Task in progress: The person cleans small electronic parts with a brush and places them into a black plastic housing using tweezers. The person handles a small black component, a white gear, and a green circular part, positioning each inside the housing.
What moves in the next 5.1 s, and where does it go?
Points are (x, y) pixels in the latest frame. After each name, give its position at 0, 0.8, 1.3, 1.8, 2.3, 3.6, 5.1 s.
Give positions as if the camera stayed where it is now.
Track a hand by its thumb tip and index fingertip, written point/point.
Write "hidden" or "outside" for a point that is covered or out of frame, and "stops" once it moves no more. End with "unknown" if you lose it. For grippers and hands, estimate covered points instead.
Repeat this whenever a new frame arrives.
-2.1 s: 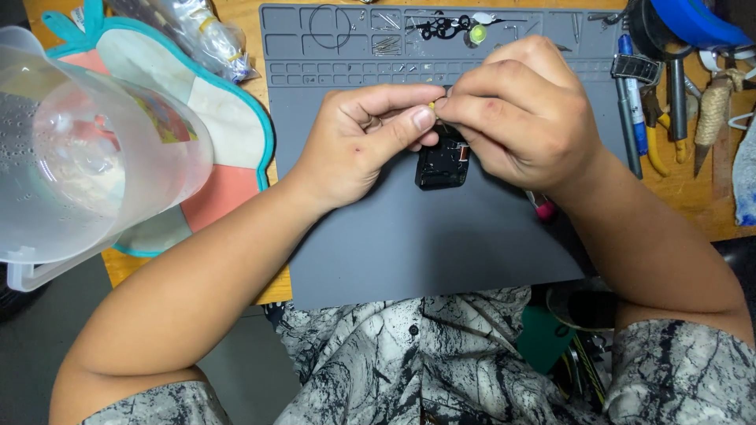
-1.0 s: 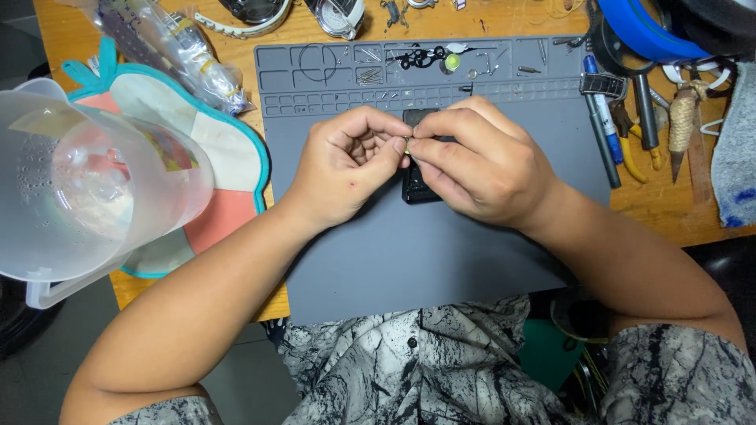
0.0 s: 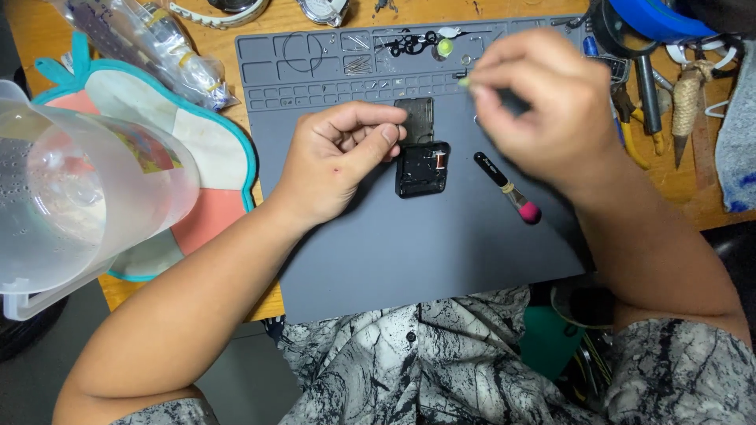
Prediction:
pink-bristled brush with black handle: (508, 189) (503, 179) (409, 88) (438, 121) (455, 109) (446, 129) (460, 124)
small yellow-green gear piece: (464, 83) (477, 59) stops
left hand: (394, 133)/(402, 117) (370, 107)/(399, 132) (369, 109)/(385, 101) (374, 113)/(393, 117) (379, 123)/(382, 104) (380, 131)/(393, 95) (385, 135)/(389, 112)
right hand: (477, 78)/(475, 83) (491, 184)/(488, 158) (463, 95)/(475, 74) (480, 142)/(488, 115) (484, 127)/(494, 100) (461, 147)/(469, 125) (477, 136)/(481, 114)

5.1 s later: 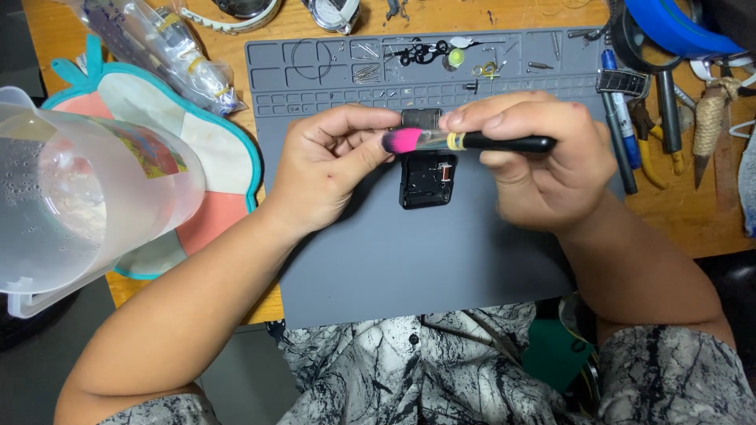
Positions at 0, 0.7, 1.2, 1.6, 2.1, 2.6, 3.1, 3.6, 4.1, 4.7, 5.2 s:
pink-bristled brush with black handle: (464, 142) (518, 163) (502, 189) stops
metal tweezers: hidden (495, 137) (506, 145) (517, 134) (496, 155) (485, 170) (482, 170) (488, 165) (532, 130) (524, 158) (494, 173)
black plastic housing with copper coil: (428, 181) (428, 181) (428, 181) (428, 181) (428, 181) (428, 181) (428, 181) (428, 181) (429, 181) (418, 156) (407, 145)
tiny yellow rotor gear: hidden hidden (393, 132) (403, 145) (409, 150) (409, 150) (410, 154) (414, 155) (447, 123) (440, 145) (430, 151)
left hand: (391, 145)/(395, 122) (396, 149)/(401, 145) (386, 145)/(394, 120) (396, 159)/(405, 120) (401, 162)/(409, 130) (402, 162)/(410, 133) (404, 170)/(412, 142) (407, 174)/(415, 138) (422, 199)/(411, 138) (408, 162)/(401, 132) (400, 151)/(389, 123)
right hand: (482, 154)/(487, 131) (529, 158)/(512, 109) (515, 154)/(529, 151) (511, 102)/(516, 102) (457, 170)/(468, 141) (442, 169)/(453, 158) (444, 172)/(450, 157) (443, 168)/(457, 153) (482, 127)/(492, 117) (466, 160)/(481, 144) (453, 163)/(453, 159)

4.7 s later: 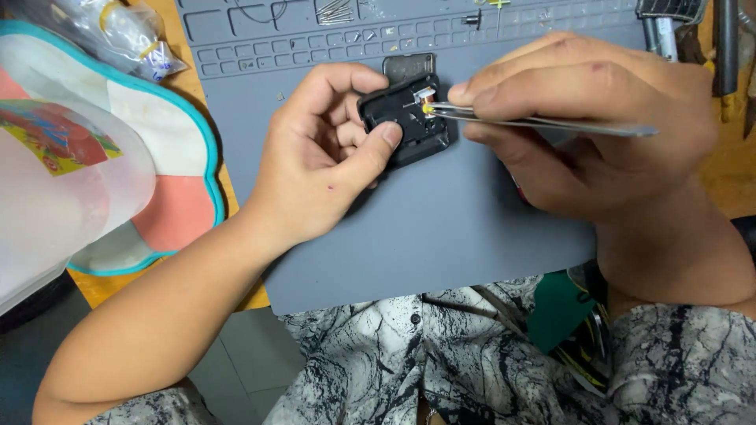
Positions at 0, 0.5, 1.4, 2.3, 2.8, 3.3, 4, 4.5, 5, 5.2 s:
metal tweezers: (543, 122) (503, 144) (490, 145) (488, 92) (500, 66) (523, 147) (499, 153) (500, 154) (493, 160) (519, 154)
black plastic housing with copper coil: (405, 120) (388, 107) (390, 109) (394, 117) (382, 114) (372, 104) (377, 111) stops
tiny yellow rotor gear: (428, 107) (416, 117) (417, 111) (422, 123) (410, 118) (402, 105) (407, 112) stops
left hand: (392, 129)/(380, 90) (380, 116)/(363, 79) (380, 117)/(363, 79) (388, 135)/(364, 81) (380, 126)/(352, 82) (374, 113)/(340, 72) (377, 118)/(350, 79) stops
right hand: (464, 127)/(484, 104) (446, 133)/(446, 127) (443, 133)/(437, 124) (446, 105)/(476, 119) (464, 77)/(464, 87) (479, 156)/(470, 114) (454, 154)/(445, 130) (452, 153)/(445, 134) (439, 156)/(443, 135) (474, 165)/(471, 119)

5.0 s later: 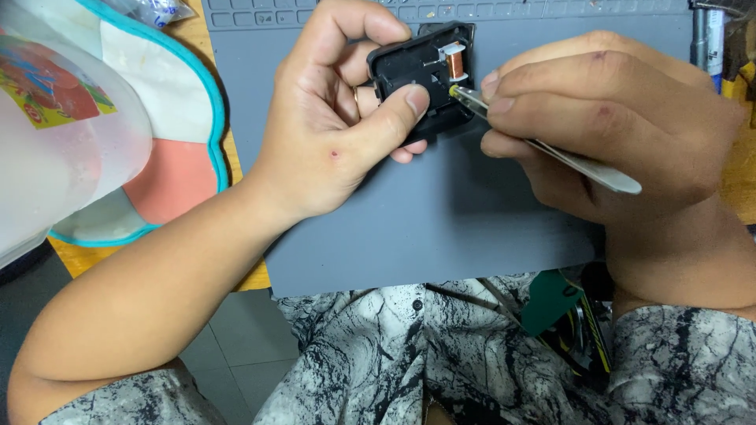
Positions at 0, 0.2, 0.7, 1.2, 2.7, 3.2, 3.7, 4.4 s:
metal tweezers: (547, 146) (577, 142) (544, 62) (541, 79) hidden (587, 92) (609, 97) (600, 100)
black plastic housing with copper coil: (422, 85) (421, 86) (442, 101) (466, 111) (478, 123) stops
tiny yellow rotor gear: (454, 90) (453, 91) (471, 112) (489, 116) (495, 128) stops
left hand: (421, 95)/(395, 47) (420, 96)/(393, 47) (436, 116)/(418, 61) (444, 123)/(449, 69) (444, 126)/(442, 85) (419, 87)/(427, 54) (429, 102)/(429, 59) (446, 130)/(448, 100)
right hand: (488, 138)/(496, 115) (523, 151)/(527, 99) (498, 89)/(495, 78) (499, 111)/(541, 124) unknown

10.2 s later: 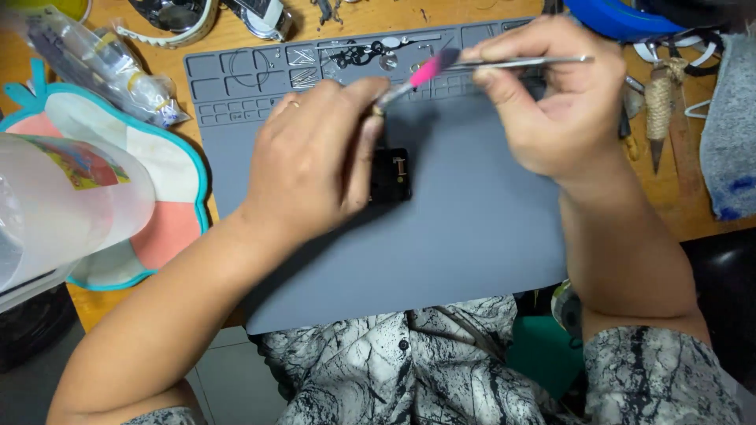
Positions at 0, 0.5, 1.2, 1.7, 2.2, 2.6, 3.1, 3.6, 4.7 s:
pink-bristled brush with black handle: (387, 100) (369, 110) (377, 118) (380, 122) (375, 117) (375, 120) (373, 120) (375, 126) (367, 115)
metal tweezers: (520, 63) (508, 48) (494, 67) (499, 67) (502, 76) (494, 104) (478, 126) (487, 122) (497, 80)
round light green gear: (448, 79) (436, 73) hidden hidden hidden hidden hidden hidden (425, 108)
left hand: (370, 119)/(384, 94) (353, 118)/(378, 105) (363, 123)/(379, 110) (365, 124)/(380, 116) (362, 122)/(377, 115) (362, 124)/(376, 117) (358, 125)/(373, 117) (362, 128)/(373, 126) (354, 118)/(373, 109)
right hand: (476, 63)/(487, 52) (468, 55)/(465, 59) (459, 77)/(452, 75) (458, 78)/(454, 78) (458, 84)/(453, 87) (445, 109)/(458, 97) (445, 125)/(445, 112) (444, 112)/(452, 103) (503, 79)/(495, 79)

